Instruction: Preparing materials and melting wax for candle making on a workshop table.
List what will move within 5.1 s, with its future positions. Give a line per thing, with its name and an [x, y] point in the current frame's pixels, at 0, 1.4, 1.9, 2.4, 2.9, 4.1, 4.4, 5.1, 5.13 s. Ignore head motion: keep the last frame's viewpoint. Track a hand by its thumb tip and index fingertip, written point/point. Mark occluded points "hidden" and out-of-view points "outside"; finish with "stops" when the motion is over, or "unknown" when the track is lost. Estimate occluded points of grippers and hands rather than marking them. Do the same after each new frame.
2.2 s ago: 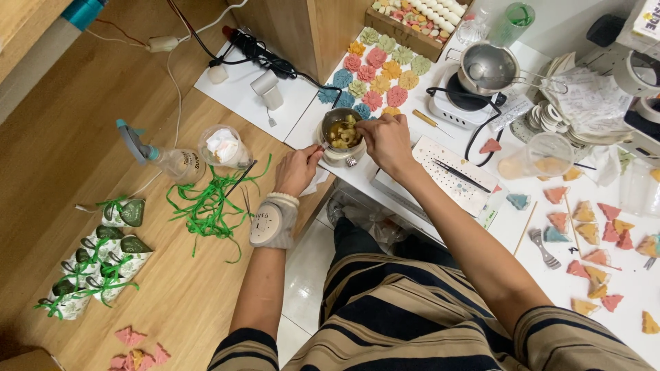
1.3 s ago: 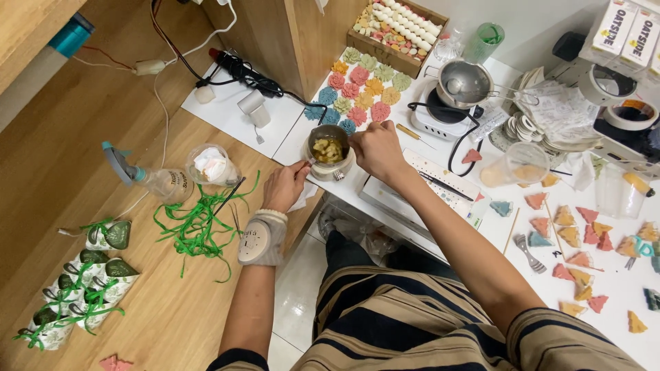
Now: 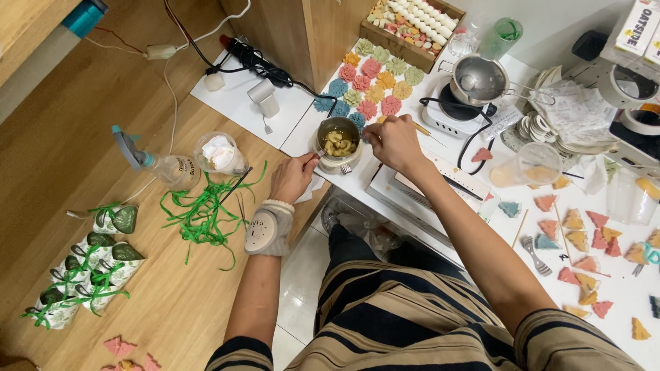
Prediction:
right hand: [369, 135]/[366, 135] [360, 137]/[357, 137] [362, 130]/[356, 126] [371, 123]/[367, 124] [363, 135]/[358, 131] [368, 121]/[362, 122] [370, 121]/[366, 119] [367, 124]/[363, 125] [367, 124]/[363, 125]

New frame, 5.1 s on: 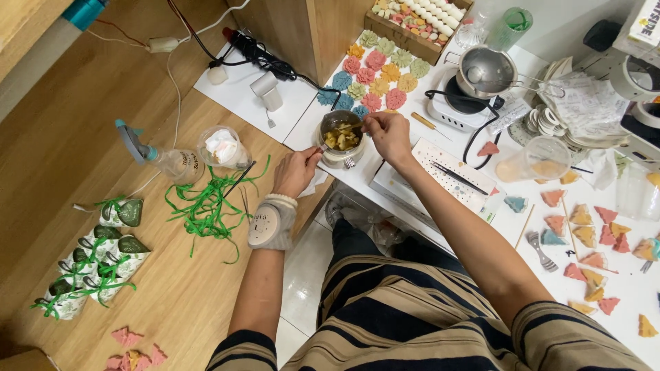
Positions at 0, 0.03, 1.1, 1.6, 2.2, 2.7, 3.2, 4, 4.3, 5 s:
thin metal stirring spoon: [355, 126] [355, 126] [348, 129] [350, 122] [346, 125] [342, 127] [338, 118] [362, 125] [355, 123] [344, 128]
right hand: [369, 117]/[365, 119] [368, 118]/[365, 118] [360, 130]/[354, 126] [357, 121]/[356, 119] [357, 129]/[351, 125] [349, 128]/[345, 128] [343, 118]/[339, 116] [374, 112]/[372, 118] [364, 114]/[361, 118] [354, 134]/[349, 131]

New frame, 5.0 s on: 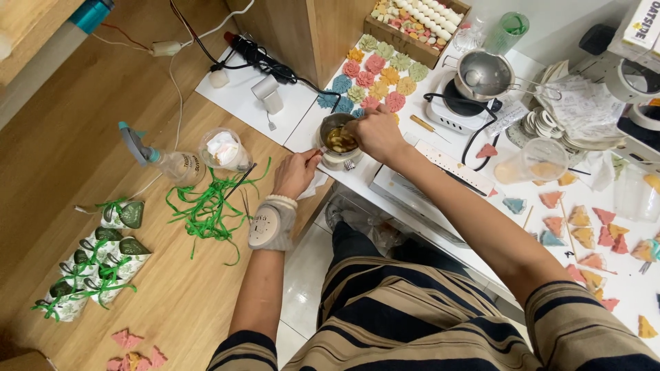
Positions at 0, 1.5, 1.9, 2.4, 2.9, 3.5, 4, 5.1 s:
thin metal stirring spoon: [345, 130] [348, 134] [344, 130] [340, 130] [336, 136] [336, 138] [337, 137] [363, 134]
right hand: [355, 136]/[350, 133] [356, 138]/[352, 136] [356, 138]/[350, 134] [349, 137]/[343, 134] [345, 143]/[340, 140] [345, 144]/[341, 141] [347, 142]/[344, 139] [374, 137]/[368, 133]

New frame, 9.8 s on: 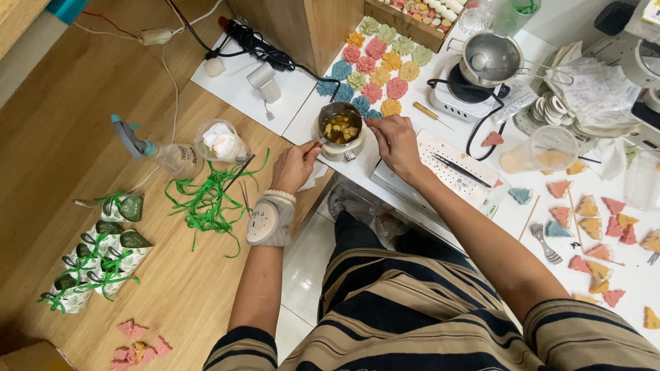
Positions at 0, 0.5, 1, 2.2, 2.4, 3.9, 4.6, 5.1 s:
small steel pot with wooden handle: [339, 125] [339, 124] [340, 124] [338, 124] [338, 124] [337, 124] [334, 122] [298, 107]
thin metal stirring spoon: [360, 117] [357, 134] [358, 123] [358, 126] [358, 125] [357, 126] [359, 117] [339, 89]
left hand: [318, 149]/[317, 145] [318, 149]/[317, 145] [319, 149]/[318, 147] [341, 164]/[330, 161] [346, 162]/[352, 164] [317, 158]/[301, 140] [306, 145]/[303, 143] [263, 143]/[261, 138]
right hand: [372, 129]/[367, 124] [370, 134]/[367, 135] [370, 133]/[366, 127] [369, 128]/[366, 126] [369, 128]/[366, 125] [369, 129]/[365, 126] [370, 128]/[364, 122] [364, 95]/[356, 91]

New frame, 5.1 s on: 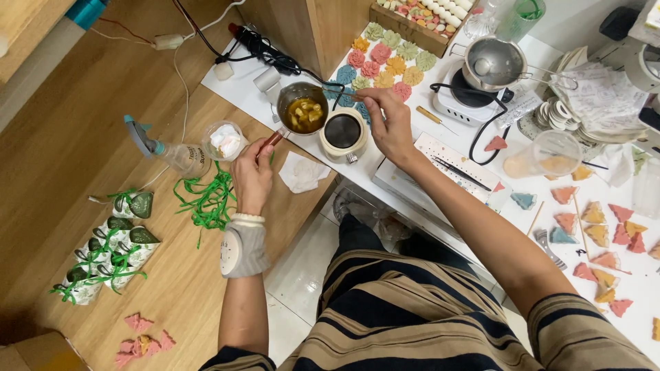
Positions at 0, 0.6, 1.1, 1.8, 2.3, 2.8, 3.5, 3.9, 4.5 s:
small steel pot with wooden handle: [302, 109] [315, 119] [345, 123] [341, 123] stops
thin metal stirring spoon: [342, 92] [354, 91] [365, 120] [361, 121] [358, 130] stops
left hand: [268, 145]/[267, 140] [283, 151]/[279, 147] [317, 148]/[314, 147] [314, 150]/[312, 139] [309, 147]/[290, 130] [298, 179]/[270, 171] [290, 163]/[278, 153] [298, 168]/[275, 157] [306, 181]/[304, 178]
right hand: [367, 98]/[359, 94] [381, 94]/[372, 89] [379, 123]/[374, 119] [375, 132]/[370, 126] [370, 139]/[366, 133] stops

